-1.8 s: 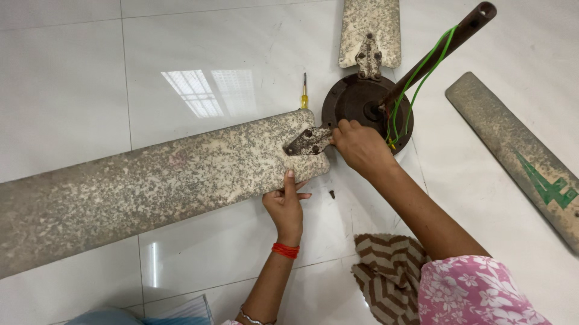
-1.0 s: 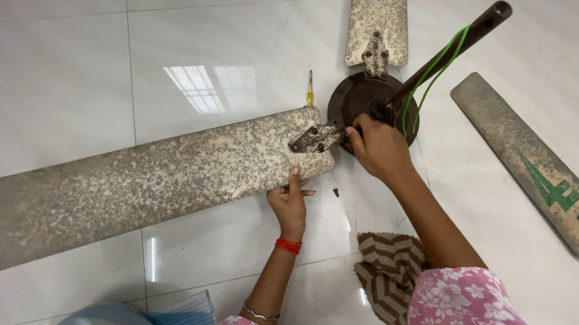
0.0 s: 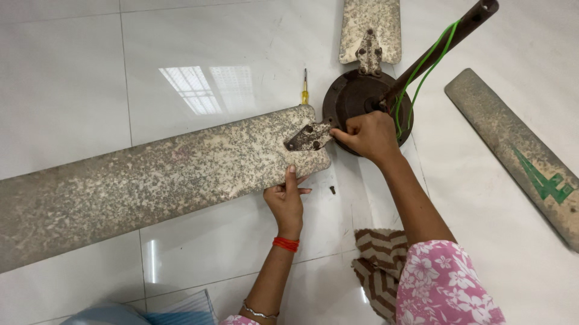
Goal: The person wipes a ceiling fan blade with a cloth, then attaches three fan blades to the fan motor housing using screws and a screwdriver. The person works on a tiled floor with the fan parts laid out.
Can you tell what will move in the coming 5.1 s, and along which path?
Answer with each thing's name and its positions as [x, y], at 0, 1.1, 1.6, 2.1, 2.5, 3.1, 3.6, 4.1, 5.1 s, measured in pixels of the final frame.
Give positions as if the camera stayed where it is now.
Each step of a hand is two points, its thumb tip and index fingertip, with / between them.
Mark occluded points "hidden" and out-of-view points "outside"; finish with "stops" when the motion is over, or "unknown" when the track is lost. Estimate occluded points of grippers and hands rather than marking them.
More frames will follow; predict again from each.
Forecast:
speckled cream fan blade: [163, 182] [162, 184] [162, 182] [186, 170] [173, 177] [163, 176] [164, 178] [180, 173] [158, 178]
small dark screw: [332, 190] [332, 190] [332, 190] [332, 190] [332, 190] [332, 190] [332, 190] [330, 189] [328, 117]
left hand: [292, 167]/[303, 179] [292, 166]/[302, 174] [285, 168]/[293, 171] [284, 165]/[293, 182] [285, 166]/[294, 170] [288, 164]/[291, 162] [287, 165]/[289, 163] [286, 167]/[291, 168] [289, 168]/[294, 172]
right hand: [334, 133]/[352, 135] [333, 139]/[343, 125] [330, 136]/[346, 134] [331, 132]/[338, 129] [330, 133]/[340, 130] [331, 134]/[341, 127] [332, 132]/[347, 137] [330, 187]/[329, 181] [335, 118]/[328, 111]

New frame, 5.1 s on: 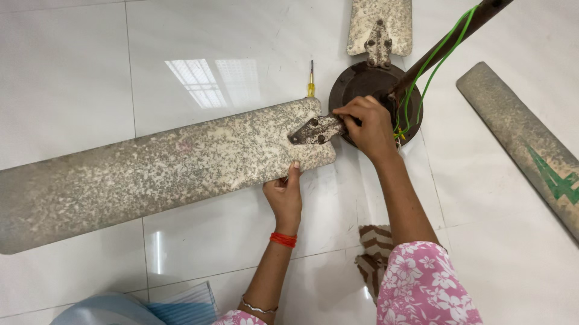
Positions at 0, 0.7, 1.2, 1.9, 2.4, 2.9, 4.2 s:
speckled cream fan blade: [167, 172] [167, 172] [168, 171] [166, 170] [186, 172] [206, 162] [208, 162]
left hand: [296, 164]/[300, 169] [296, 160]/[304, 172] [296, 161]/[303, 175] [294, 165]/[301, 172] [292, 167]/[294, 166] [292, 167]/[299, 172] [212, 189]/[260, 157]
right hand: [342, 115]/[336, 108] [339, 112]/[336, 107] [334, 111]/[335, 110] [331, 113]/[336, 107] [332, 113]/[351, 115] [334, 116]/[335, 102] [333, 116]/[337, 108]

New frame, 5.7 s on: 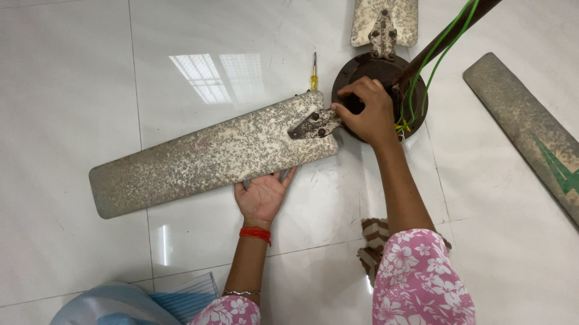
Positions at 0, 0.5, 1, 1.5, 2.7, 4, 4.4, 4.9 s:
speckled cream fan blade: [215, 156] [219, 156] [213, 157] [210, 158] [223, 155] [215, 137] [241, 48] [328, 25]
brown fan motor housing with downrod: [380, 97] [380, 97] [380, 97] [380, 97] [380, 97] [378, 102] [381, 109] [379, 112]
speckled cream fan blade: [385, 22] [385, 22] [385, 22] [385, 22] [385, 22] [385, 22] [497, 35] [485, 125]
left hand: [236, 171]/[262, 148] [251, 175]/[282, 162] [251, 165]/[282, 150] [251, 163]/[280, 149] [248, 167]/[286, 153] [249, 165]/[277, 156] [252, 157]/[284, 139] [254, 155]/[285, 139]
right hand: [336, 107]/[344, 98] [345, 96]/[346, 93] [335, 109]/[350, 109] [333, 109]/[347, 109] [345, 124]/[349, 119] [339, 108]/[347, 94] [334, 87]/[355, 81] [349, 89]/[352, 59]

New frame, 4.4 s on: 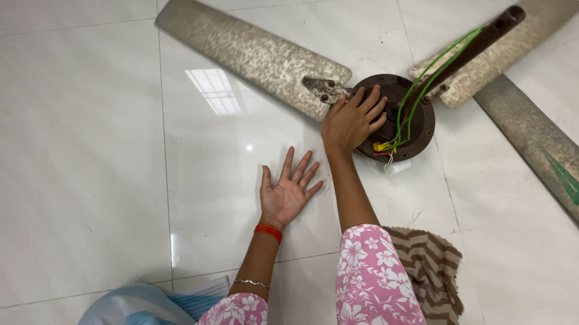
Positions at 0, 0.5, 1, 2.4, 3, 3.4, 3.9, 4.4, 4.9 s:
speckled cream fan blade: [253, 60] [338, 36] [409, 13] stops
brown fan motor housing with downrod: [391, 117] [388, 120] [386, 119] [385, 108] [392, 105] [397, 103] stops
grey fan blade with green logo: [537, 144] [537, 144] [537, 144] [537, 144] [537, 144] [537, 144] [537, 144] [537, 144] outside
speckled cream fan blade: [507, 43] [497, 133] [515, 141] [552, 143] [532, 220] stops
left hand: [262, 164]/[293, 147] [265, 162]/[295, 147] [269, 162]/[298, 148] [352, 125]/[346, 136] [363, 132]/[368, 112] [383, 168]/[378, 138] [382, 205]/[405, 181] [495, 212]/[536, 200] [547, 167]/outside
right hand: [344, 96]/[364, 90] [358, 98]/[361, 69] [315, 117]/[313, 104] [380, 155]/[399, 137] [375, 148]/[387, 132] [399, 180]/[408, 161] [385, 200]/[390, 181] [507, 211]/[509, 192] outside

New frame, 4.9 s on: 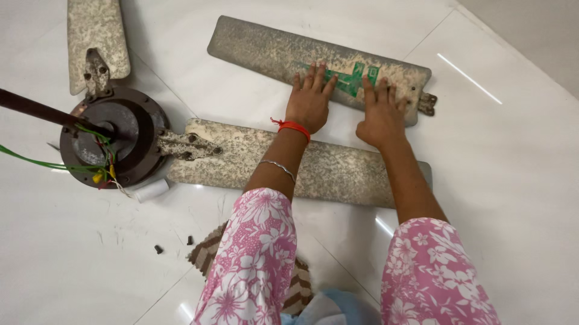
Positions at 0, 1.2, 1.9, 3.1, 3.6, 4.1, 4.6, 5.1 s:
grey fan blade with green logo: [321, 70] [22, 313] outside outside outside outside outside outside
small dark screw: [158, 249] [158, 249] [158, 249] [79, 209] [81, 195] [78, 196] [72, 204] [69, 193]
left hand: [321, 101]/[335, 73] outside outside [90, 274]/[71, 244] [74, 273]/[74, 240] [77, 270]/[71, 237] [74, 277]/[68, 242] [75, 277]/[71, 242]
right hand: [369, 123]/[368, 77] [261, 200]/[329, 145] [79, 223]/[82, 200] [78, 224]/[61, 220] [74, 207]/[64, 202] [67, 205]/[59, 204] [63, 209]/[48, 212] [54, 204]/[46, 201]

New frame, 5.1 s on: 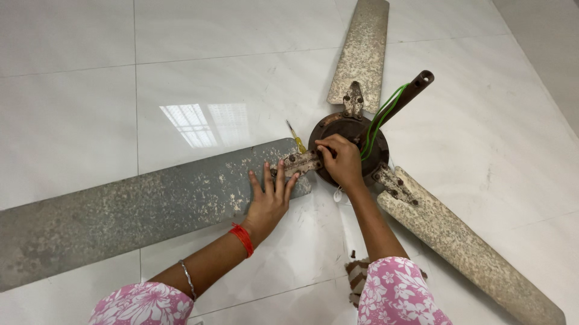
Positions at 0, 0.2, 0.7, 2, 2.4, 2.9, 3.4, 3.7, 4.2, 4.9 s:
grey fan blade with green logo: [154, 208] [152, 207] [153, 203] [165, 203] [175, 200] [174, 205] [166, 209] [163, 199] [167, 198] [160, 197]
left hand: [274, 195]/[297, 173] [275, 195]/[297, 173] [275, 193]/[298, 173] [277, 192]/[300, 173] [269, 200]/[298, 173] [268, 209]/[299, 175] [269, 207]/[301, 173] [266, 205]/[299, 173] stops
right hand: [320, 147]/[317, 142] [320, 148]/[317, 141] [320, 150]/[316, 146] [313, 152]/[325, 151] [315, 152]/[317, 148] stops

